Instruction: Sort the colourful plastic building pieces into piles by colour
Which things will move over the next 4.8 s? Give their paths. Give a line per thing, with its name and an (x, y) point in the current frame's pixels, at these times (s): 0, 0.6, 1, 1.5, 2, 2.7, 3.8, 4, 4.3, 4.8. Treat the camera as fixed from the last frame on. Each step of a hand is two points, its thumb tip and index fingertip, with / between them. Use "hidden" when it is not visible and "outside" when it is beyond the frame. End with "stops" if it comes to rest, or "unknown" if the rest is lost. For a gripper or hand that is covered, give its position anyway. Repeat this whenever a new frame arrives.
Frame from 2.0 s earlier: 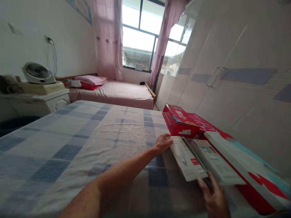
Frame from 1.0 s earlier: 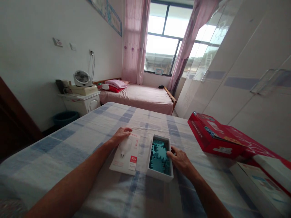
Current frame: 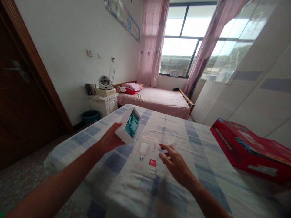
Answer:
white light-bulb packaging card: (145, 156) (145, 156) (145, 156) (145, 156) (145, 156) (145, 156) (154, 155) (156, 134) (142, 106) (141, 111)
shallow white box: (129, 126) (115, 129) (122, 123) (152, 138) (158, 127) (139, 115) stops
teal building pieces: (132, 125) (121, 137) stops
left hand: (124, 124)/(130, 126) (117, 126)/(115, 125) (120, 128)/(116, 118) (142, 133)/(153, 138) (152, 146)/(153, 147) (148, 147)/(153, 141) (150, 144)/(149, 136) (148, 136)/(145, 131) (150, 138)/(147, 132) (150, 139)/(147, 134)
right hand: (161, 153)/(158, 146) (160, 162)/(155, 155) (161, 162)/(155, 156) (164, 151)/(156, 149) (164, 134)/(163, 136) (151, 128)/(150, 129) (153, 140)/(159, 140) (161, 120)/(167, 123) (145, 107)/(145, 108) (143, 121)/(141, 116)

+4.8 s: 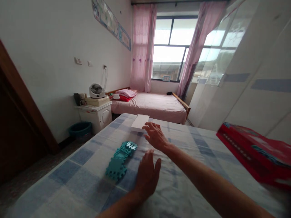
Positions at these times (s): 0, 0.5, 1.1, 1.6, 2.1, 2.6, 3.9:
white printed card: hidden outside outside outside outside (190, 172) (156, 136)
deep white phone box: hidden outside outside outside outside (192, 185) (170, 158)
left hand: (158, 160)/(152, 151) (158, 160)/(153, 152) (157, 160)/(153, 155) (157, 162)/(154, 157) (156, 163)/(155, 158) (167, 170)/(166, 161) (158, 167)/(160, 170)
right hand: (145, 136)/(143, 130) outside outside outside outside (203, 193)/(207, 174) (179, 146)/(168, 154)

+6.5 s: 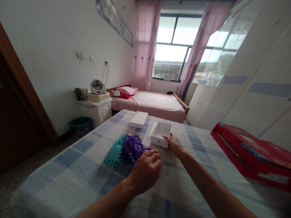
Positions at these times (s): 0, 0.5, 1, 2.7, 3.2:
deep white phone box: (160, 128) (155, 122) (161, 124) stops
white, red and turquoise box lid: outside outside outside hidden (214, 179)
left hand: (159, 166)/(163, 166) (158, 167)/(162, 167) (161, 178)/(167, 179) (196, 191)/(200, 176) (174, 162)/(173, 154)

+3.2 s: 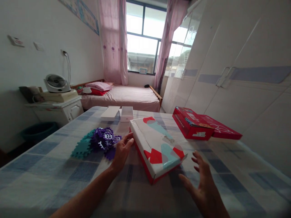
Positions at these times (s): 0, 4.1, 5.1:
red open box with white interior: (150, 170) (129, 132) (124, 123)
left hand: (134, 138)/(135, 134) (130, 146)/(136, 146) (120, 162)/(124, 161)

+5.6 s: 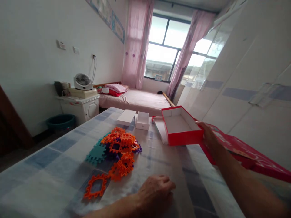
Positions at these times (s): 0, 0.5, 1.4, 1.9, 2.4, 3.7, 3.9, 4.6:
red open box with white interior: (181, 125) (175, 125) (166, 125) stops
orange square frame piece: (95, 187) (95, 187) (95, 187) (95, 187) (98, 165) (97, 169) stops
left hand: (171, 196)/(174, 193) (169, 197)/(170, 193) (169, 197)/(170, 192) (162, 203)/(162, 201) (112, 180)/(110, 183) (154, 145)/(153, 138) (162, 153)/(161, 149) (180, 189)/(184, 176)

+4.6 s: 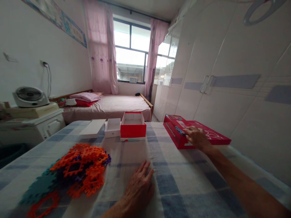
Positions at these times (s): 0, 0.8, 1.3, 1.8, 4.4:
red box with hinged lid: (183, 131) (193, 155) (197, 158) (203, 162) (119, 134)
lime green building pieces: hidden (184, 151) (186, 157) (188, 164) (107, 168)
left hand: (149, 185)/(154, 171) (152, 172)/(153, 157) (179, 169)/(183, 161) (160, 184)/(156, 167) (105, 173)/(110, 168)
right hand: (188, 134)/(184, 131) (257, 131)/(260, 140) unknown

